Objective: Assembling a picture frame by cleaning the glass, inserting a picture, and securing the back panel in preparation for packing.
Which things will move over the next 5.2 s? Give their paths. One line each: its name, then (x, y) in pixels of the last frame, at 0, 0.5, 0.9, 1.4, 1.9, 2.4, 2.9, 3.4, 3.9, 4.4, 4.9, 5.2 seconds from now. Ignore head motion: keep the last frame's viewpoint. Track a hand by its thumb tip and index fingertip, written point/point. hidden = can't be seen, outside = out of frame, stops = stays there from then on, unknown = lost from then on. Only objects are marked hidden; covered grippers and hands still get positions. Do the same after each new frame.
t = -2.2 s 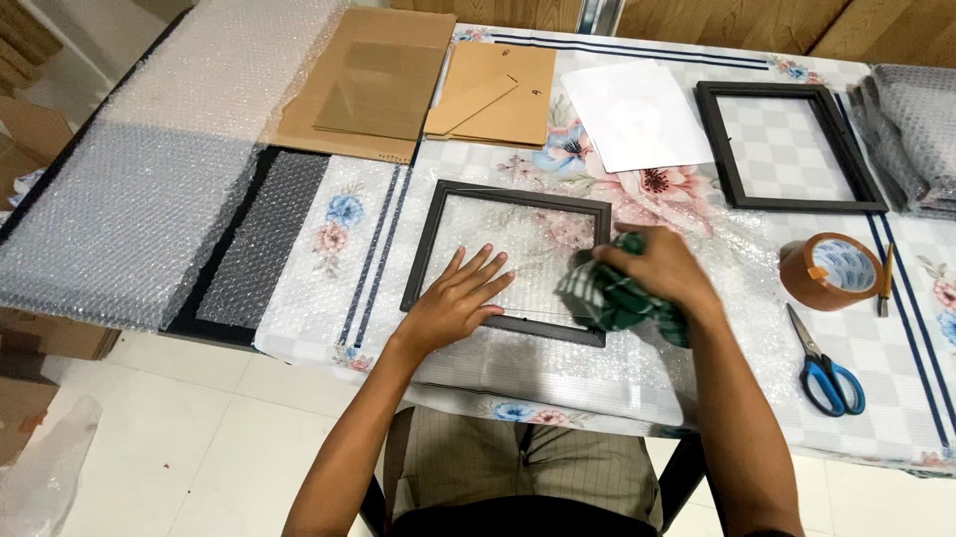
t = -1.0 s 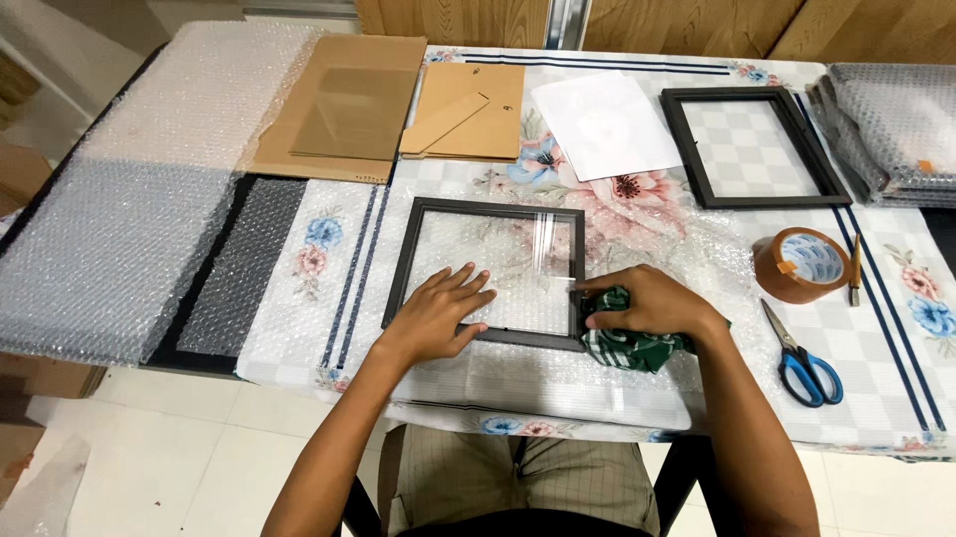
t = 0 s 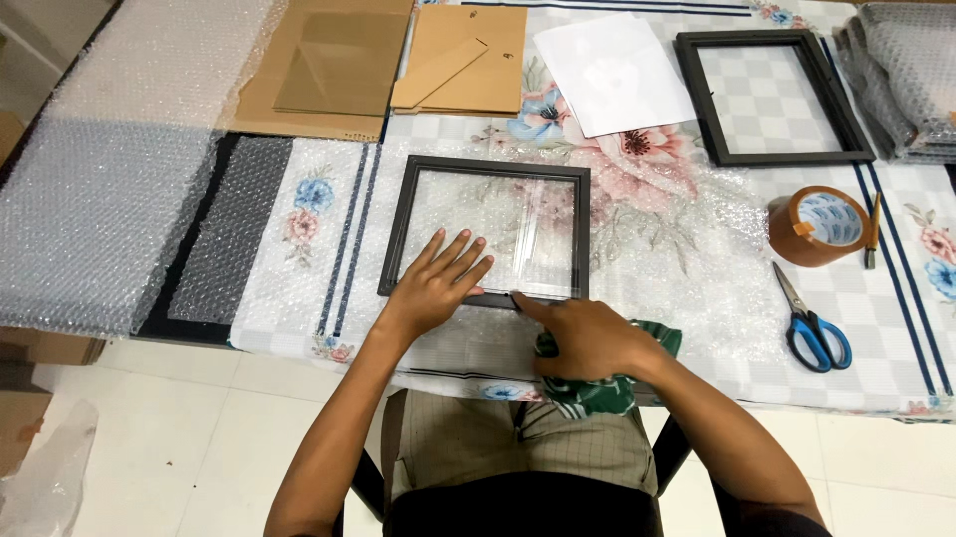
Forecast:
green plaid cloth: (600, 382) (598, 379) (597, 378) (596, 378) (627, 381) (638, 356) (636, 338) (616, 352) (609, 322) (613, 319) (617, 282) (603, 280)
left hand: (486, 290)/(493, 259) (488, 290)/(494, 259) (486, 289)/(493, 259) (486, 289)/(492, 259) (487, 288)/(495, 258) (488, 290)/(495, 261) (487, 290)/(493, 262) (484, 290)/(488, 265) (481, 291)/(486, 269) (479, 289)/(479, 268) (532, 271)/(526, 241) (433, 235)/(420, 219)
right hand: (537, 372)/(515, 306) (533, 368)/(508, 297) (536, 365)/(510, 298) (536, 363)/(510, 297) (565, 370)/(547, 331) (581, 337)/(570, 311) (591, 300)/(588, 295) (567, 314)/(577, 295) (574, 272)/(572, 271) (578, 277)/(580, 277) (603, 242)/(587, 229) (569, 232)/(576, 228)

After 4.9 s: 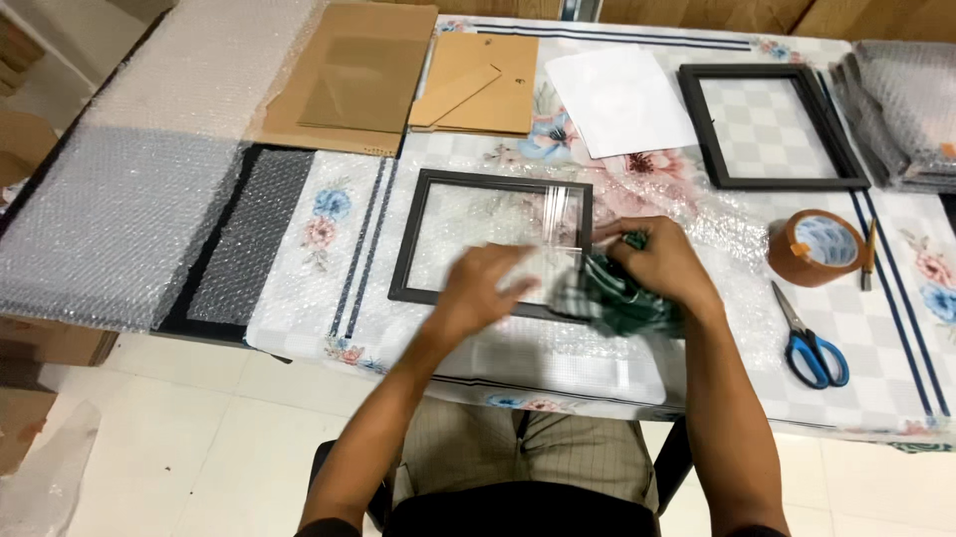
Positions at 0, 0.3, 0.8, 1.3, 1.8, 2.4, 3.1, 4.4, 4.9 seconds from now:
green plaid cloth: (620, 294) (606, 295) (608, 282) (610, 281) (658, 261) (648, 261) stops
left hand: (538, 281)/(533, 252) (444, 245)/(433, 230) (446, 241)/(431, 216) (425, 227)/(410, 214) (393, 218)/(399, 205) (402, 220)/(408, 208) (411, 221)/(419, 212) stops
right hand: (607, 256)/(592, 243) (574, 247)/(581, 243) (590, 230)/(583, 228) (593, 225)/(583, 218) (652, 199)/(631, 203) stops

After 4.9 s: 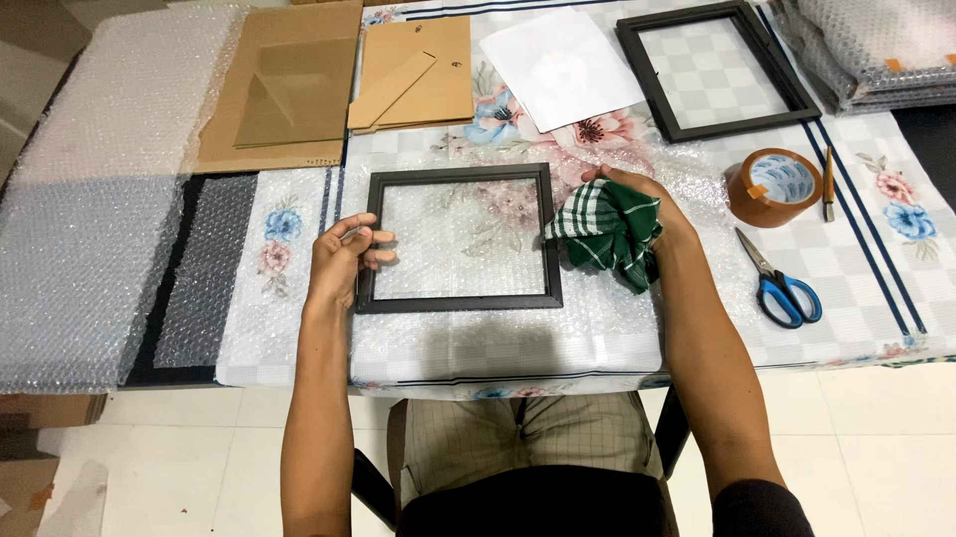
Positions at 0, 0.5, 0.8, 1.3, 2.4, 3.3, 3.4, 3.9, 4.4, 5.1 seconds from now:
green plaid cloth: (608, 230) (606, 228) (638, 204) (630, 206) (579, 261) (579, 172) (486, 199) (412, 241) (475, 224) (491, 254)
left hand: (368, 229)/(372, 218) (374, 231)/(378, 220) (374, 232)/(378, 222) (375, 231)/(381, 222) (382, 236)/(380, 235) (383, 203)/(375, 179) (389, 239)/(368, 217) (377, 268)/(366, 241) (402, 273)/(386, 250) (382, 274)/(386, 252)
right hand: (598, 169)/(585, 176) (597, 169)/(586, 175) (611, 159)/(600, 165) (619, 158)/(610, 162) (552, 218)/(545, 200) (613, 106)/(602, 116) (510, 165)/(506, 154) (400, 273)/(373, 251) (471, 226)/(456, 207) (485, 275)/(476, 244)

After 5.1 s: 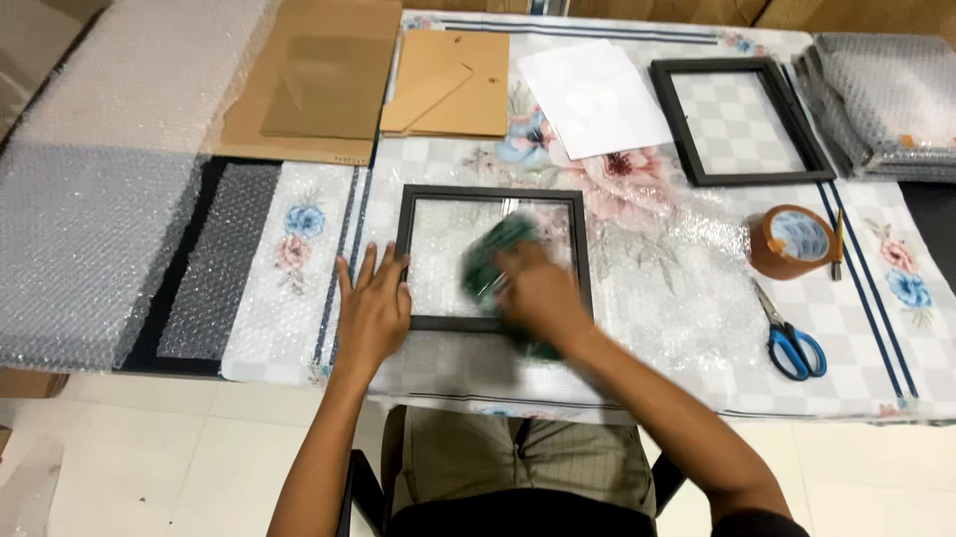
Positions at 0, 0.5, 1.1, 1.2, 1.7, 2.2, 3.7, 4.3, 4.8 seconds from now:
green plaid cloth: (505, 272) (534, 243) (687, 258) (687, 258) (687, 258) (687, 258) (687, 258) (673, 246) (499, 243)
black picture frame: (491, 258) (491, 258) (492, 260) (493, 261) (512, 262) (516, 264) (508, 263) stops
clear glass pane: (485, 258) (485, 258) (491, 260) (492, 261) (509, 262) (512, 263) (497, 288) (497, 288) hidden
white picture sheet: (595, 98) (595, 98) (595, 98) (595, 98) (595, 98) (595, 98) (611, 108) (518, 234) (510, 256)
left hand: (405, 283)/(409, 261) (400, 287)/(394, 250) (405, 271)/(392, 260) (407, 272)/(396, 261) (422, 270)/(416, 261) (446, 265)/(435, 217) (538, 119)/(561, 89) (461, 257)/(471, 255) (467, 313)/(471, 288)
right hand: (504, 295)/(499, 263) (536, 243)/(528, 216) (573, 263)/(589, 253) (573, 263)/(588, 254) (603, 256)/(611, 251) (580, 247)/(610, 244) (652, 123)/(642, 126) (662, 250)/(706, 208) (488, 259)/(488, 220)

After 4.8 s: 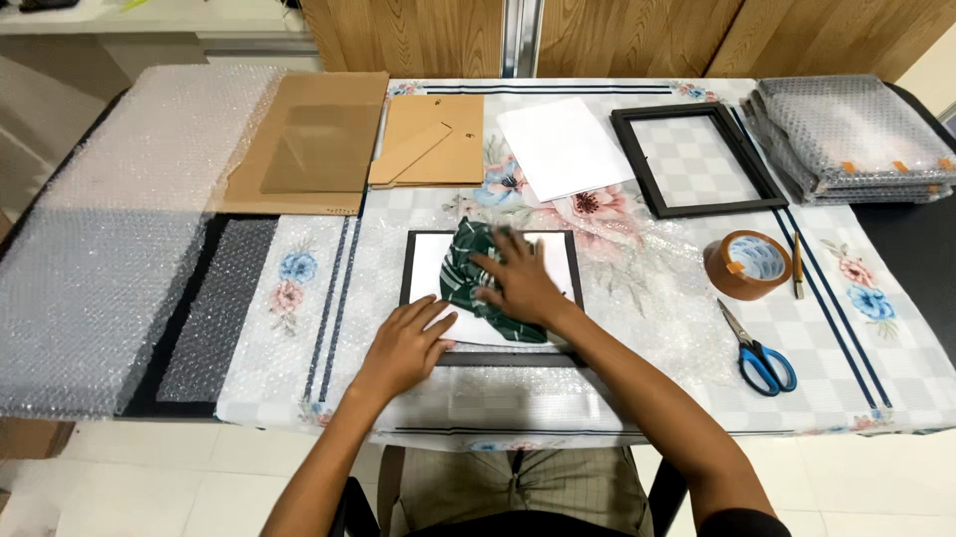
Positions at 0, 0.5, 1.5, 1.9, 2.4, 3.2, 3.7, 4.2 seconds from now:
green plaid cloth: (484, 277) (424, 271) (517, 294) (499, 309) (495, 311) (484, 253) (435, 272) (532, 246)
left hand: (453, 342)/(456, 319) (456, 351)/(454, 324) (454, 343)/(451, 321) (451, 338)/(428, 298) (454, 344)/(436, 314) (444, 339)/(435, 312) (444, 341)/(429, 310) (447, 347)/(427, 311)
right hand: (470, 291)/(469, 256) (418, 286)/(411, 262) (506, 288)/(526, 271) (496, 321)/(508, 288) (503, 309)/(516, 281) (489, 261)/(492, 227) (444, 278)/(437, 254) (533, 249)/(537, 245)

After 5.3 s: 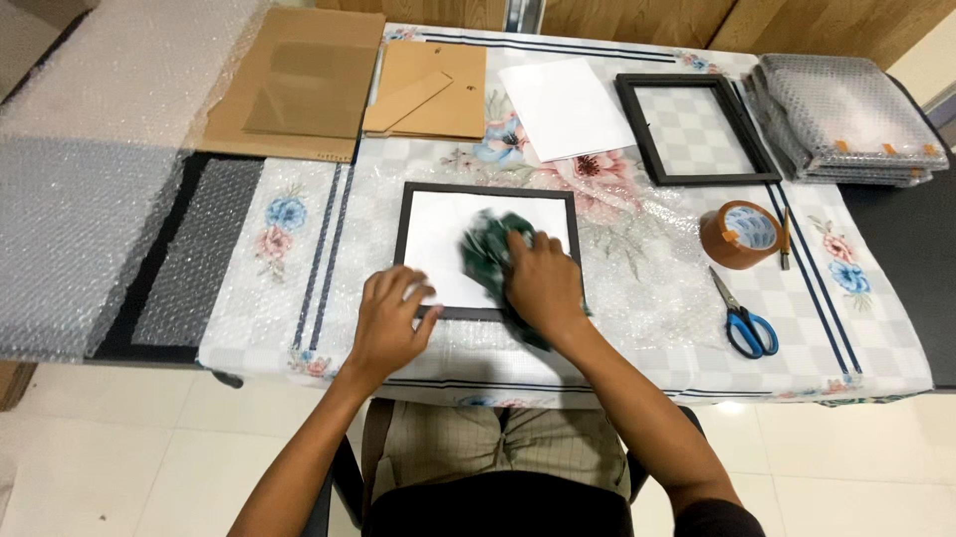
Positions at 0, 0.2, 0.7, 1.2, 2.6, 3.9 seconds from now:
green plaid cloth: (500, 265) (516, 272) (534, 201) (446, 197) (488, 193) (500, 185)
left hand: (440, 307)/(432, 297) (443, 306)/(432, 303) (472, 266)/(455, 238) (475, 279)/(450, 248) (454, 263)/(434, 260) (443, 157)/(448, 145)
right hand: (510, 267)/(514, 244) (524, 284)/(529, 258) (546, 221)/(552, 185) (455, 213)/(440, 189) (501, 195)/(493, 182) (491, 138)/(499, 147)

